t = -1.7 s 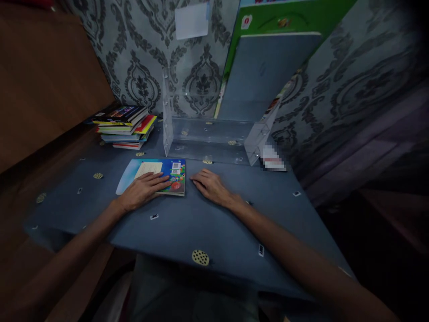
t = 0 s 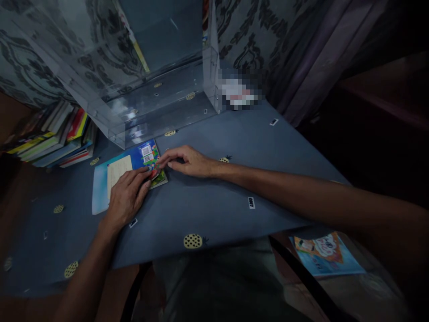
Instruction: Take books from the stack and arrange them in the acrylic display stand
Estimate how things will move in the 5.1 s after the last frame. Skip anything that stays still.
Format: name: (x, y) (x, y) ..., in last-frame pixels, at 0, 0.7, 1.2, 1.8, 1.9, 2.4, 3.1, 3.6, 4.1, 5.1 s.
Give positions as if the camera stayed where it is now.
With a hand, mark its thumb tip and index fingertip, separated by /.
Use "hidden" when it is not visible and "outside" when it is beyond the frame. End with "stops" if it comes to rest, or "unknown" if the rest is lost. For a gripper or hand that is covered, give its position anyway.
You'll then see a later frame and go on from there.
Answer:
blue children's picture book: (129, 175) (128, 175) (128, 175) (125, 174) (125, 175) (122, 179) (126, 190) (131, 210) (131, 197) (129, 196)
left hand: (149, 182)/(154, 174) (153, 185)/(154, 173) (150, 191)/(163, 180) (150, 192)/(160, 182) (150, 192)/(161, 182) (125, 202)/(137, 192) (100, 195)/(99, 186) (102, 222)/(101, 217) (112, 211)/(112, 204) (153, 171)/(151, 155)
right hand: (168, 163)/(155, 166) (170, 172)/(154, 176) (170, 173)/(156, 177) (167, 190)/(163, 191) (168, 192)/(168, 192) (169, 194)/(167, 194) (168, 189)/(162, 190) (165, 177)/(159, 179) (151, 155)/(149, 158) (155, 149)/(139, 144)

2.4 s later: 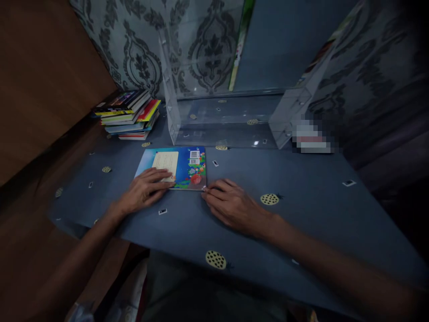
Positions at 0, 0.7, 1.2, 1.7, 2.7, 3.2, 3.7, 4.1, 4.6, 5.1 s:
blue children's picture book: (170, 168) (165, 179) (162, 198) (165, 187) (166, 185) (165, 187) (163, 185) (165, 184) (166, 183) (167, 180)
left hand: (165, 189)/(176, 185) (144, 172)/(143, 165) (139, 196)/(136, 191) (151, 191)/(149, 185) (196, 173)/(199, 158) (198, 173)/(199, 158) (197, 168)/(198, 158) (191, 165)/(198, 159) (193, 163)/(198, 157) (184, 164)/(191, 159)
right hand: (208, 202)/(204, 201) (209, 197)/(201, 195) (208, 184)/(199, 183) (198, 158)/(194, 160) (205, 155)/(193, 145) (206, 156)/(195, 145) (204, 161)/(192, 148) (190, 197)/(183, 197) (174, 228)/(175, 221) (184, 184)/(179, 180)

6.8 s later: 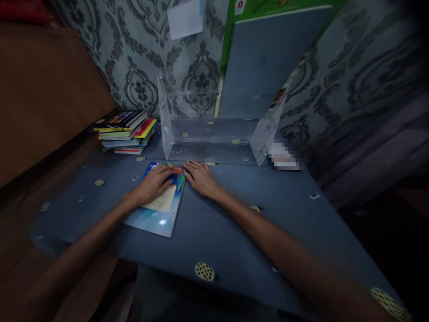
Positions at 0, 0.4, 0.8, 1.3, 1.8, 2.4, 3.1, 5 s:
blue children's picture book: (157, 195) (159, 195) (159, 196) (159, 197) (157, 196) (159, 198) (158, 194) (160, 152)
left hand: (174, 180)/(179, 174) (182, 170)/(188, 166) (182, 170)/(188, 166) (181, 171)/(187, 168) (145, 185)/(147, 177) (138, 185)/(139, 179) (145, 176)/(142, 167) unknown
right hand: (185, 172)/(181, 166) (192, 169)/(186, 165) (193, 172)/(183, 162) (190, 175)/(181, 168) (185, 177)/(179, 172) (188, 179)/(179, 172) (188, 180)/(180, 169) (186, 175)/(187, 178)

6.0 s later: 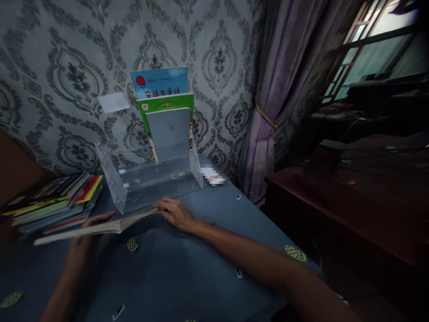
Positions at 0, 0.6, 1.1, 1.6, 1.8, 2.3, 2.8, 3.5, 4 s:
blue children's picture book: (104, 227) (151, 240) (152, 241) (151, 242) (153, 242) (152, 239) (151, 243) (148, 242) (148, 243)
right hand: (157, 212)/(151, 209) (169, 208)/(159, 208) stops

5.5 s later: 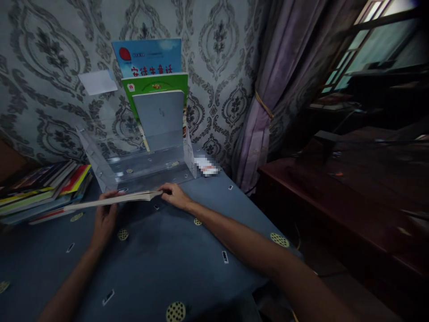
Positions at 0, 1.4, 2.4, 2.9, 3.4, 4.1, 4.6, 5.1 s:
blue children's picture book: (119, 199) (124, 189) (116, 189) (136, 155) (146, 81) (157, 88) (155, 95) (159, 100)
right hand: (161, 196)/(154, 194) (162, 194)/(157, 193) (156, 194)/(154, 186) (171, 167)/(168, 165) (179, 108)/(177, 109) (180, 110)/(180, 117) (180, 116)/(181, 122) (181, 119)/(183, 122)

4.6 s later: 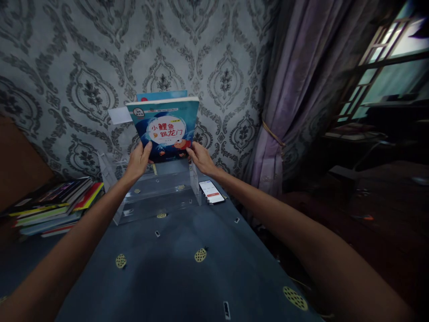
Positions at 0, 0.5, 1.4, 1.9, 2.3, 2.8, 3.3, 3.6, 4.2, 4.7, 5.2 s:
blue children's picture book: (166, 130) (169, 133) (168, 144) (169, 146) (170, 146) (169, 147) (170, 147) stops
right hand: (186, 147)/(188, 152) (188, 149)/(189, 151) (191, 152)/(188, 147) (188, 133)/(189, 113) (188, 125)/(187, 109) (183, 118)/(183, 109) unknown

